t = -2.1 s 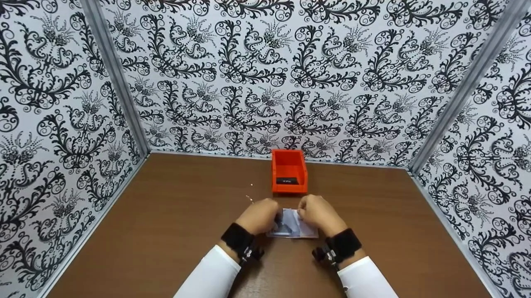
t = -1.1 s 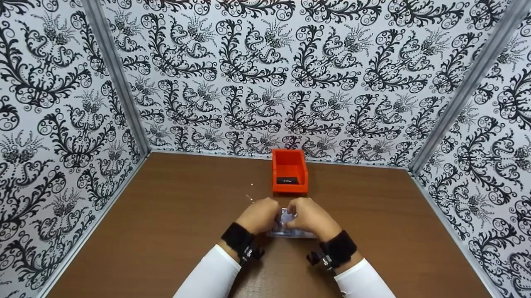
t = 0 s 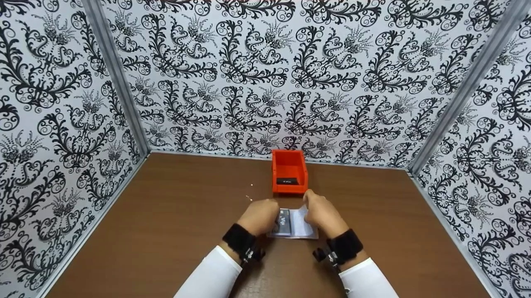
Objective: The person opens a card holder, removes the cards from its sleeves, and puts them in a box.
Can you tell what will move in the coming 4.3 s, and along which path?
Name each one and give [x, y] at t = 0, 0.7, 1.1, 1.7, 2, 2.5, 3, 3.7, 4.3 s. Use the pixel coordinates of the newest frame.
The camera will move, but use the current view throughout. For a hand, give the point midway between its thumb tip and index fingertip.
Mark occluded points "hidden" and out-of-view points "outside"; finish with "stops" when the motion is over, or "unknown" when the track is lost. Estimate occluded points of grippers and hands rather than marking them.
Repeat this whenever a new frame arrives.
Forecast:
black VIP card: [283, 223] [283, 223] [283, 223] [283, 223] [283, 223] [286, 220] [286, 219] [287, 219] [293, 215]
right hand: [310, 213] [313, 220] [302, 220] [294, 219] [294, 219] [294, 219] [294, 219] [292, 219] [299, 215]

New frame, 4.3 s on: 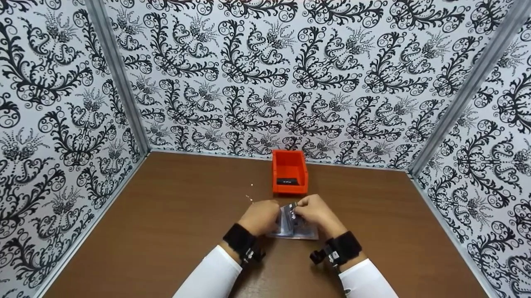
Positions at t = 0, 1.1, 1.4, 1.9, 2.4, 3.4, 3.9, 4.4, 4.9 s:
black VIP card: [293, 215] [290, 184] [289, 181] stops
right hand: [299, 216] [299, 191] [299, 187] [295, 182] [294, 187] [291, 191] [290, 189] [297, 210] [302, 224]

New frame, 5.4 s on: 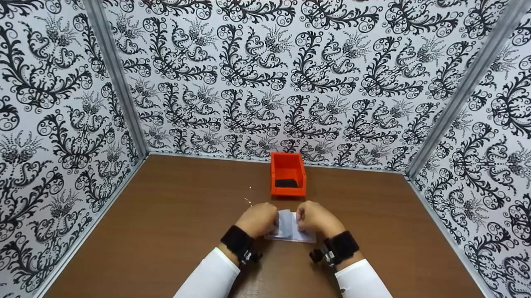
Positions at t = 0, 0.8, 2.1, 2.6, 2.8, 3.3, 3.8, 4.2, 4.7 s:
right hand: [304, 228] [303, 228] [291, 227] [300, 221] [305, 220] [309, 224] [307, 221] [286, 219] [288, 222]

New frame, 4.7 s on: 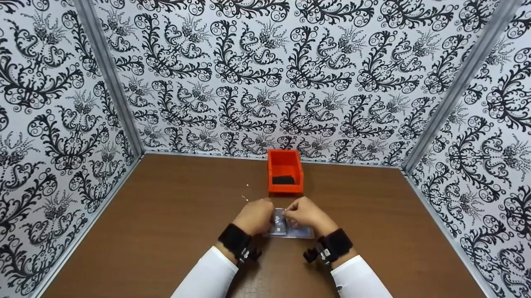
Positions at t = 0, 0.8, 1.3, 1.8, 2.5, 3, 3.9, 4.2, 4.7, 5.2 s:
black VIP card: [279, 222] [280, 221] [281, 220] [283, 219] [283, 219] [285, 218] [294, 200] [292, 191] [284, 179] [280, 180]
right hand: [286, 219] [287, 218] [288, 217] [290, 215] [288, 219] [290, 218] [300, 201] [298, 195] [293, 185] [292, 187]

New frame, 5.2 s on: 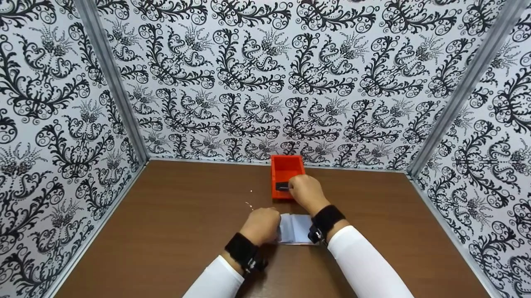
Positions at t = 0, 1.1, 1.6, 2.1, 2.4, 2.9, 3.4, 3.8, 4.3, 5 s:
right hand: [296, 194] [295, 193] [296, 220] [297, 225] [297, 225] [297, 225] [296, 225] [291, 227] [292, 231] [305, 220]

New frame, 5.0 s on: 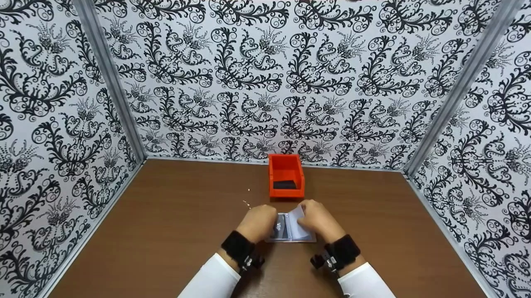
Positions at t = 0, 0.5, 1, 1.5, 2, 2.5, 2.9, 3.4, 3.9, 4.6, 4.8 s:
black VIP card: [280, 227] [280, 227] [280, 227] [280, 227] [282, 226] [284, 226] [285, 225] [285, 225] [286, 224] [296, 221] [298, 215]
right hand: [303, 218] [305, 219] [289, 223] [290, 224] [291, 224] [291, 224] [293, 222] [290, 226] [290, 226] [300, 221] [303, 216]

